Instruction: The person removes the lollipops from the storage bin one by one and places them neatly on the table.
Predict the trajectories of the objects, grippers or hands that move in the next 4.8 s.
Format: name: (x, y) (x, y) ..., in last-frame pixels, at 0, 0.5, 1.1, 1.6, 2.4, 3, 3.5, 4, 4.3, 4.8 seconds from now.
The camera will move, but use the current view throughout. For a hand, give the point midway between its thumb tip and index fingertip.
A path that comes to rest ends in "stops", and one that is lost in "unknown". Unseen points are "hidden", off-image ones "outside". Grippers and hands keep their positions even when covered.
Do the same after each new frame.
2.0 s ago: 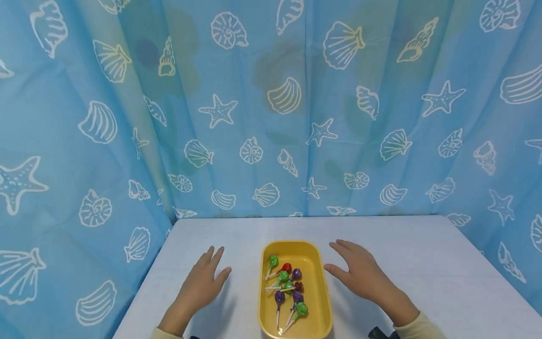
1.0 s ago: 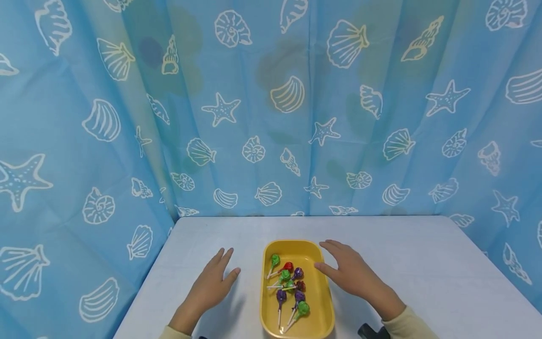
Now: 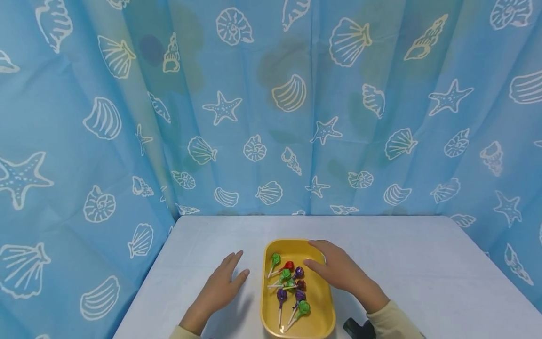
right hand: (309, 249) (305, 247) (301, 248) (299, 249) (297, 252) (294, 257) (293, 260) stops

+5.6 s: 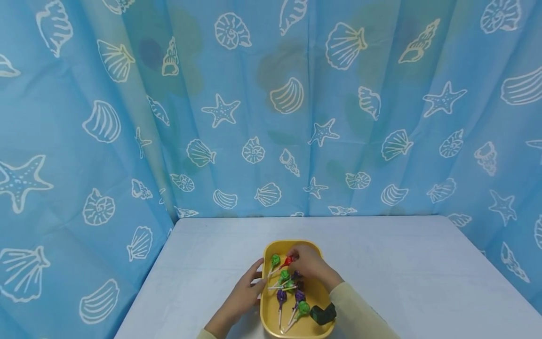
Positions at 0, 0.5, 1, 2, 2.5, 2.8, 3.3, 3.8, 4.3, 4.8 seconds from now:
red lollipop: (288, 262) (293, 256) (298, 253) (309, 255) (312, 256) (317, 257) (327, 259) (335, 260) (343, 260) (350, 260)
right hand: (292, 259) (298, 253) (303, 251) (312, 253) (315, 253) (320, 254) (330, 256) (338, 258) (347, 257) (353, 257)

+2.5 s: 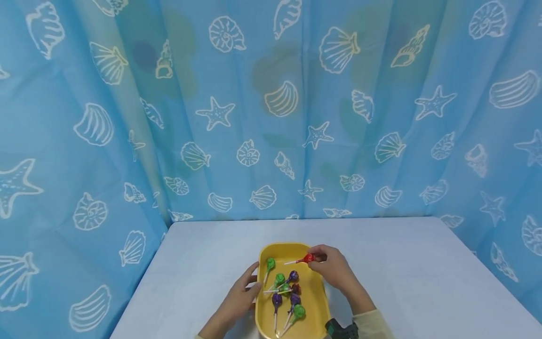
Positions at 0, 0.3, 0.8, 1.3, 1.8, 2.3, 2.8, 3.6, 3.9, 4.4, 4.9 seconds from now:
red lollipop: (307, 259) (312, 259) (323, 261) (330, 262) (338, 263) (344, 262) (342, 266) (339, 269) (340, 269) (340, 269) (334, 271)
right hand: (311, 256) (316, 256) (325, 258) (333, 260) (342, 259) (348, 259) (346, 262) (346, 266) (346, 266) (348, 264) (343, 257)

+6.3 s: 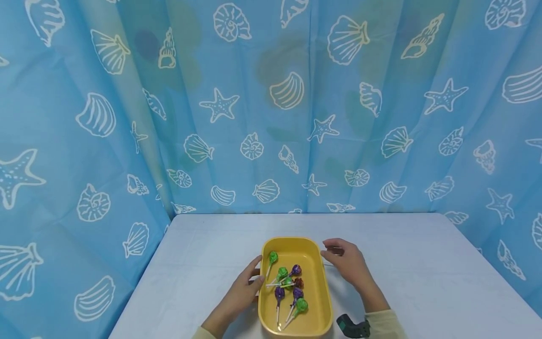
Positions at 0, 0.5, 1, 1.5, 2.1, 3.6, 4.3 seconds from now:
right hand: (325, 245) (317, 245) (308, 245) (298, 247) (291, 249) (286, 268) (284, 269)

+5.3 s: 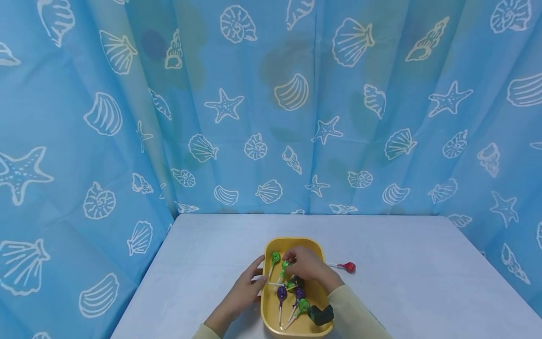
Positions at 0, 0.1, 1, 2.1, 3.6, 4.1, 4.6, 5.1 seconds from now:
green lollipop: (285, 266) (285, 265) (293, 257) (310, 255) (342, 260) (353, 265) (354, 273) (351, 276)
right hand: (288, 264) (289, 263) (297, 255) (312, 252) (342, 256) (354, 262) (358, 269) (355, 274)

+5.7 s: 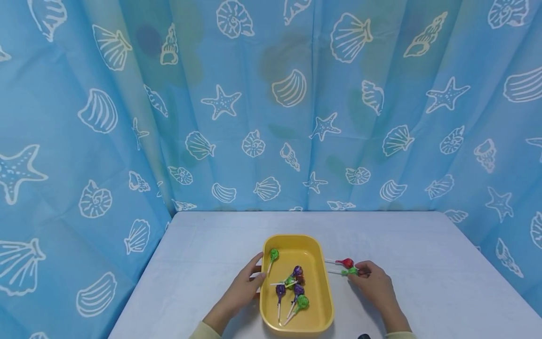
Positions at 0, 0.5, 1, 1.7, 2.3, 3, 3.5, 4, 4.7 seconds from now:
right hand: (355, 269) (348, 262) (338, 257) (317, 248) (311, 244) (300, 247) (299, 252) (302, 261) (298, 265)

